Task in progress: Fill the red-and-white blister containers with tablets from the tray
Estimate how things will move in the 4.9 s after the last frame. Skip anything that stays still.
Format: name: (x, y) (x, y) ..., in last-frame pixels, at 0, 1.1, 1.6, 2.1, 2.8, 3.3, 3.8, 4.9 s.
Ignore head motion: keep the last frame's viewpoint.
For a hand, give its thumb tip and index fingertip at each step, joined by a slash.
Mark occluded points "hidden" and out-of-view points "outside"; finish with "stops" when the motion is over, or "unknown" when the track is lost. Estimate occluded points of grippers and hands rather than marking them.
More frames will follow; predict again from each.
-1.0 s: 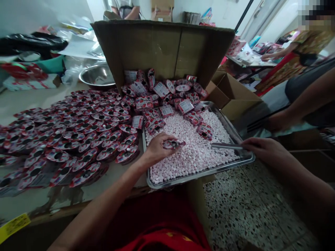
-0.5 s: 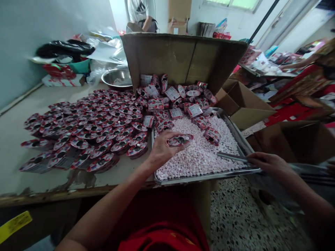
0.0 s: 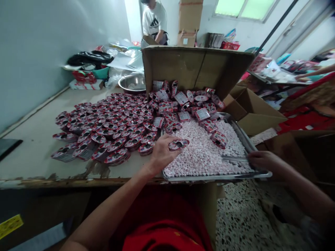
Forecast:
long narrow metal scoop: (236, 158) hidden (212, 150) (212, 145) (214, 135) (227, 155) (197, 136) (209, 150)
red-and-white blister container: (178, 144) (135, 147) hidden hidden hidden hidden hidden hidden
red-and-white blister container: hidden hidden hidden (175, 126) (195, 138) (182, 130) (177, 136) (187, 134)
left hand: (181, 150)/(182, 140) (141, 150)/(136, 141) unknown

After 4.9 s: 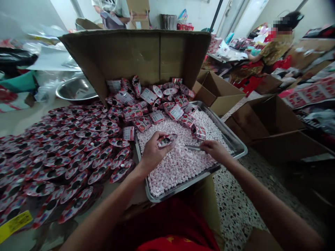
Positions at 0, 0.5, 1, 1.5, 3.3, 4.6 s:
long narrow metal scoop: (194, 147) (190, 144) (198, 139) (205, 135) (223, 151) (177, 137)
left hand: (173, 147)/(168, 139) (176, 153)/(171, 145) unknown

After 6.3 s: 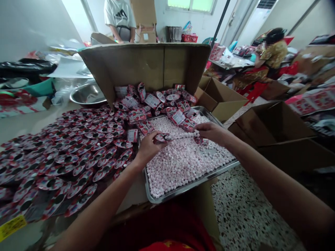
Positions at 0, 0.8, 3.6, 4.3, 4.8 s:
long narrow metal scoop: (184, 135) (205, 147) (209, 151) (178, 140) (217, 143)
red-and-white blister container: (202, 141) (202, 141) hidden (166, 143) (169, 145)
right hand: (198, 135)/(191, 134) (208, 146)/(207, 148) (225, 155)/(221, 154) (187, 137)/(183, 140) (226, 143)/(226, 146)

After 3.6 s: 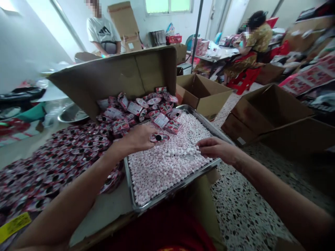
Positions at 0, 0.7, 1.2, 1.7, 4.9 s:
long narrow metal scoop: (184, 151) (154, 144) (202, 140) (161, 146) (177, 146)
red-and-white blister container: hidden (145, 149) (151, 150) (128, 144) hidden
right hand: (198, 154)/(197, 152) (162, 141)/(160, 143) (209, 139)/(210, 142) (169, 145)/(171, 143) (178, 146)/(179, 149)

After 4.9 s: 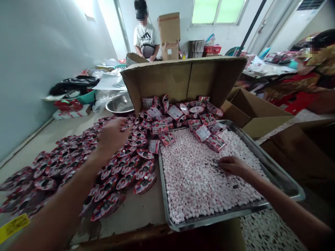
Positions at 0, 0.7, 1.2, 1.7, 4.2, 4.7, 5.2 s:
long narrow metal scoop: (219, 164) (215, 150) (211, 160) (234, 165) hidden (231, 174) (226, 184)
red-and-white blister container: hidden (183, 143) (193, 161) (184, 160) hidden hidden hidden
red-and-white blister container: (202, 132) (202, 132) (202, 132) (202, 132) (202, 132) (202, 132) (188, 129)
left hand: (138, 125)/(132, 119) (190, 153)/(182, 139) (197, 173)/(192, 157) (192, 169)/(186, 155) unknown
right hand: (220, 164)/(220, 168) (232, 157)/(227, 154) (223, 156)/(222, 158) (246, 167)/(246, 169) unknown

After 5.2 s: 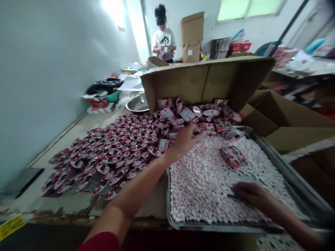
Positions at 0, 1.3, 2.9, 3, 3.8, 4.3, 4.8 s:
long narrow metal scoop: (234, 196) hidden hidden hidden (216, 171) (220, 171) (210, 167)
red-and-white blister container: (198, 132) (188, 158) (144, 198) (136, 199) (159, 177) stops
red-and-white blister container: (163, 145) (163, 145) (163, 145) (163, 145) (165, 138) (185, 162) (189, 165)
left hand: (203, 140)/(199, 134) (191, 165)/(187, 153) (145, 205)/(143, 192) (138, 202)/(133, 194) (168, 145)/(165, 131) (187, 156)/(183, 152) (198, 176)/(191, 160)

